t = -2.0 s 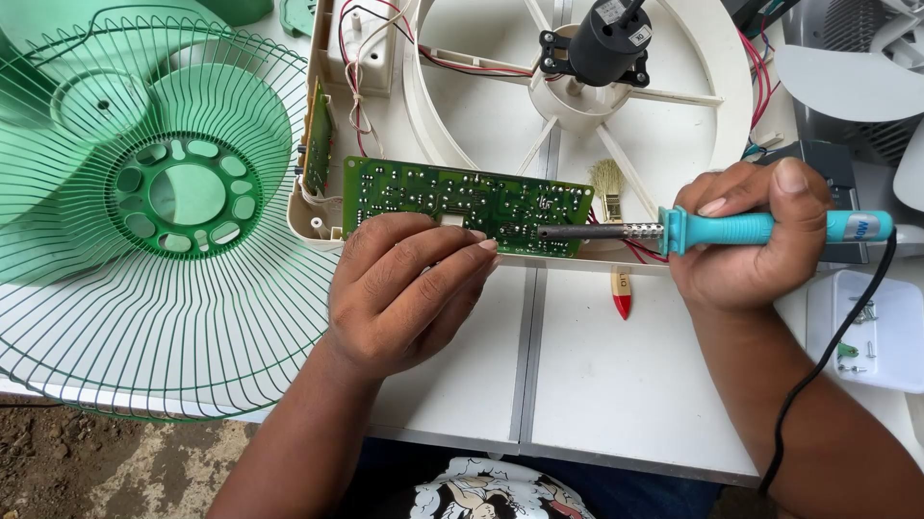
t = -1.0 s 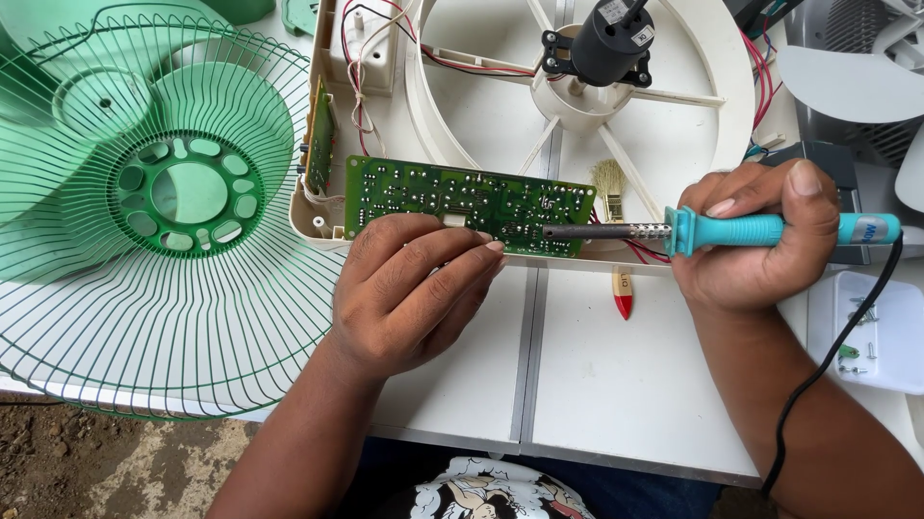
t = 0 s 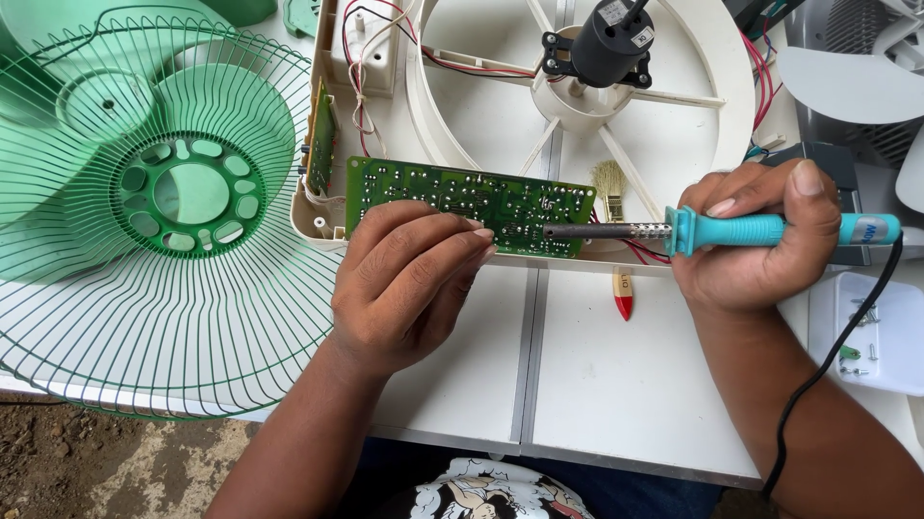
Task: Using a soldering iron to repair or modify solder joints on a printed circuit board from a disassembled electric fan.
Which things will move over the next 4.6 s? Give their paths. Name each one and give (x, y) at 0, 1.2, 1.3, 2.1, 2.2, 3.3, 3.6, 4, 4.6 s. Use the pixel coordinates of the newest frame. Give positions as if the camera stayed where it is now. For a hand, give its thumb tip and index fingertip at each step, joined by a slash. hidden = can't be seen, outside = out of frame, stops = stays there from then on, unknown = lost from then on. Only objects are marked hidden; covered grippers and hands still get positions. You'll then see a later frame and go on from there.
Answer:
turquoise soldering iron: (718, 231) (710, 230) (704, 234) (700, 234) (700, 234) (693, 229) (693, 230) (716, 207) (715, 212)
left hand: (478, 248)/(482, 238) (479, 245)/(485, 240) (479, 246)/(485, 239) (481, 248)/(485, 241) (478, 248)/(485, 239) (479, 247)/(485, 241) (471, 243)/(473, 236) (449, 227)/(451, 219) (481, 241)/(489, 229)
right hand: (802, 173)/(736, 216) (805, 179)/(729, 214) (797, 187)/(723, 221) (785, 183)/(720, 222) (784, 184)/(718, 222) (757, 175)/(705, 219) (753, 174)/(708, 219) (815, 163)/(733, 200) (813, 165)/(733, 203)

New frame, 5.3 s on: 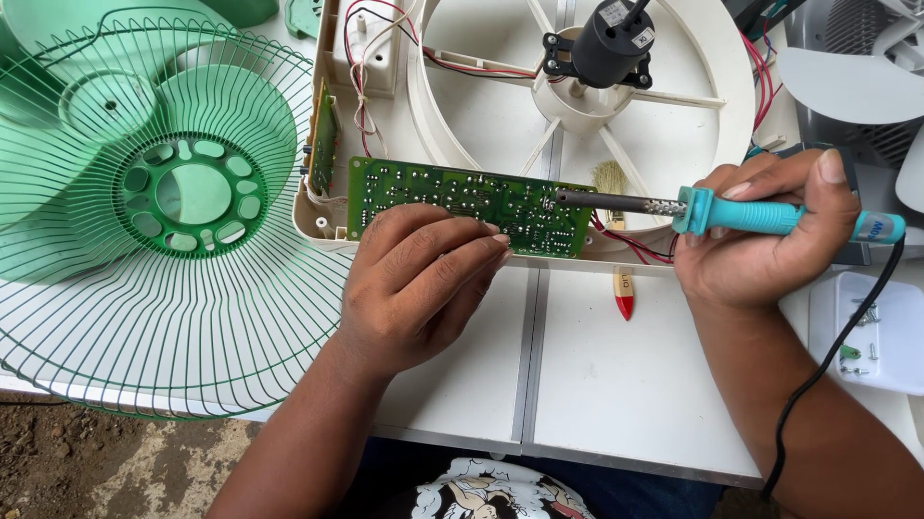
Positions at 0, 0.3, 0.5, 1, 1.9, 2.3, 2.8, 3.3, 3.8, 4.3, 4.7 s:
turquoise soldering iron: (728, 213) (723, 221) (718, 224) (711, 220) (712, 223) (690, 212) (676, 218) (671, 225) stops
left hand: (494, 249)/(501, 241) (494, 250)/(501, 243) (494, 250)/(501, 243) (491, 247)/(498, 239) (437, 215)/(435, 214) (447, 218)/(446, 217) (451, 218)/(452, 216) (450, 217)/(449, 216) (450, 216)/(449, 217) (438, 212)/(435, 216) (436, 211)/(429, 212)
right hand: (831, 163)/(743, 205) (832, 170)/(742, 209) (821, 175)/(737, 211) (794, 171)/(735, 209) (810, 178)/(735, 212) (811, 208)/(711, 192) (764, 203)/(689, 202) (752, 208)/(686, 210) (743, 193)/(688, 208) (722, 183)/(685, 204) (716, 187)/(681, 206)

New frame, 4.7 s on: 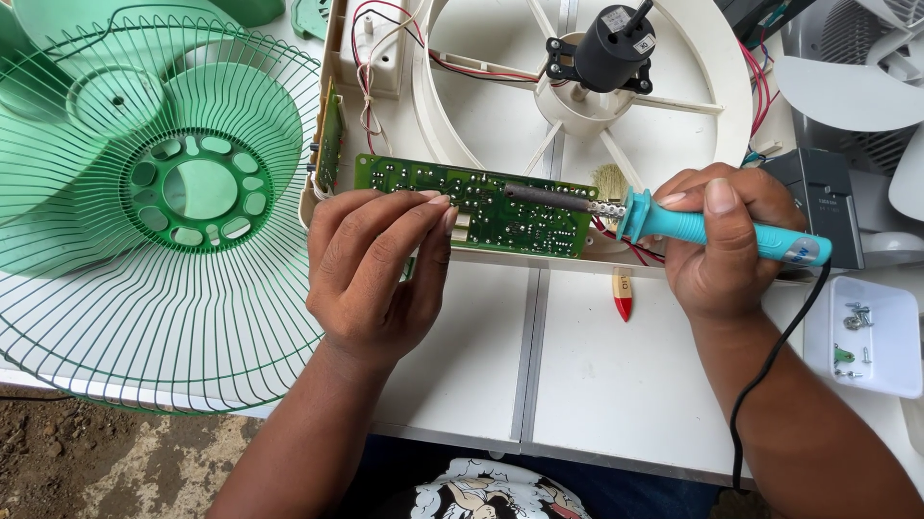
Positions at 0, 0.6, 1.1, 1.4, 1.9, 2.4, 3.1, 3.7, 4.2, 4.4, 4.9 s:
turquoise soldering iron: (667, 223) (670, 222) (672, 219) (675, 217) (675, 219) (677, 219) (648, 215) (641, 220) stops
left hand: (443, 208)/(437, 208) (428, 204)/(422, 206) (428, 198)/(421, 202) (423, 201)/(415, 205) (414, 194)/(410, 197) (414, 196)/(411, 199) stops
right hand: (715, 189)/(681, 208) (733, 188)/(689, 209) (756, 205)/(685, 206) (764, 201)/(690, 205) (760, 199)/(690, 207) (763, 200)/(692, 208) (734, 248)/(663, 200) (715, 238)/(650, 206) (683, 230)/(648, 212) (675, 214)/(648, 210) (668, 205)/(654, 209)

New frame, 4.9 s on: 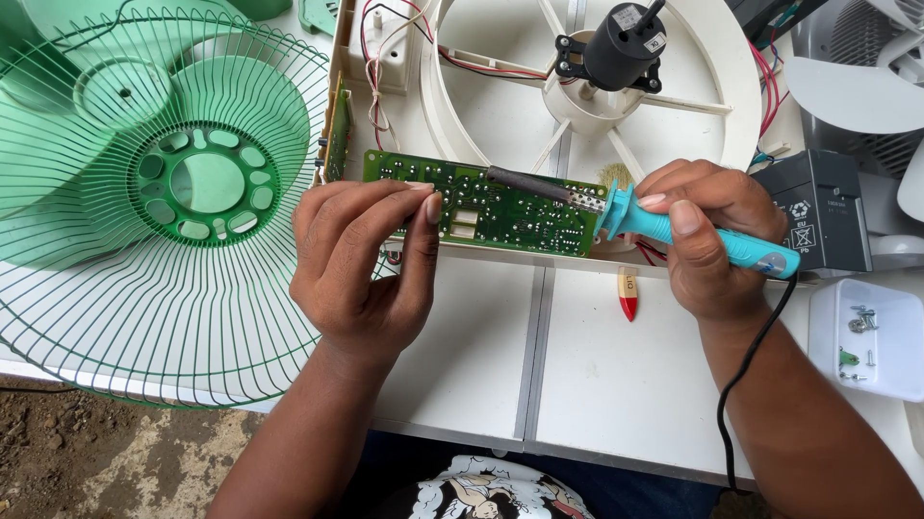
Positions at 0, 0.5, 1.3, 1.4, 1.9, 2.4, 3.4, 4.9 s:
turquoise soldering iron: (645, 222) (678, 206) (674, 214) (673, 214) (661, 218) (651, 218) (645, 222) (667, 224)
left hand: (428, 197)/(425, 201) (423, 196)/(420, 199) (439, 201)/(437, 203) (439, 201)/(437, 203) (439, 202)/(433, 203) (438, 201)/(431, 202) (435, 201)/(427, 204) (450, 208)/(443, 212)
right hand: (678, 204)/(664, 208) (744, 191)/(694, 194) (741, 192)/(686, 202) (737, 193)/(686, 201) (728, 223)/(673, 204) (716, 236)/(663, 206) (670, 209)/(662, 212) (739, 206)/(680, 210)

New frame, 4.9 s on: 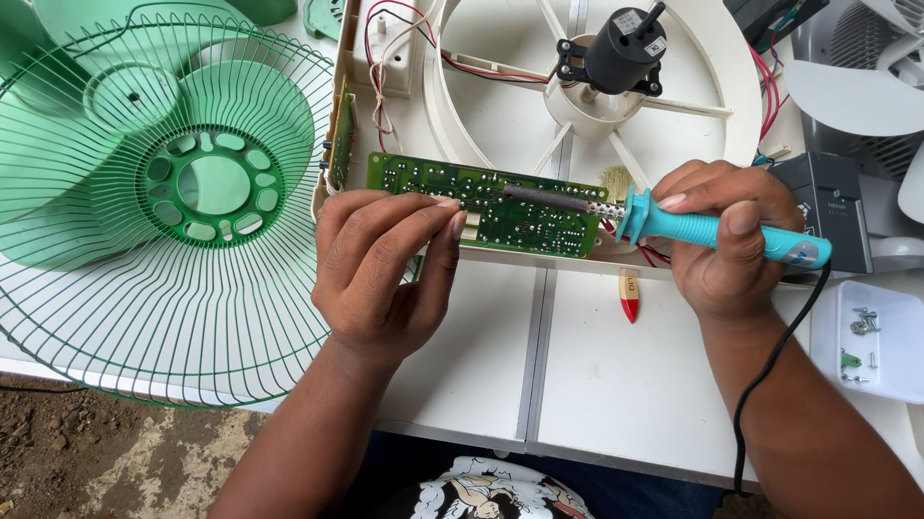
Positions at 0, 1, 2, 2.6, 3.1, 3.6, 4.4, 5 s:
turquoise soldering iron: (667, 225) (665, 225) (656, 234) (655, 234) (681, 213) stops
right hand: (739, 207)/(681, 211) (730, 210)/(678, 213) (692, 208)/(667, 219) (689, 208)/(667, 218) (737, 185)/(699, 201) stops

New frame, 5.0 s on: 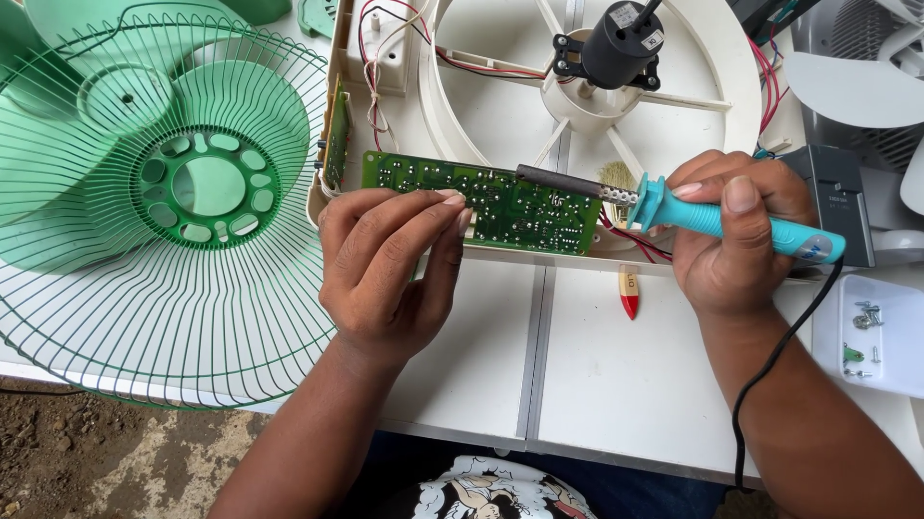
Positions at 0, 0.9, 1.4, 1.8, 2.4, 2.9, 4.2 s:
right hand: (736, 186)/(701, 199) (738, 188)/(698, 201) (741, 194)/(699, 205) (730, 197)/(692, 206) (718, 189)/(692, 208) (755, 190)/(713, 204) (712, 201)/(685, 213)

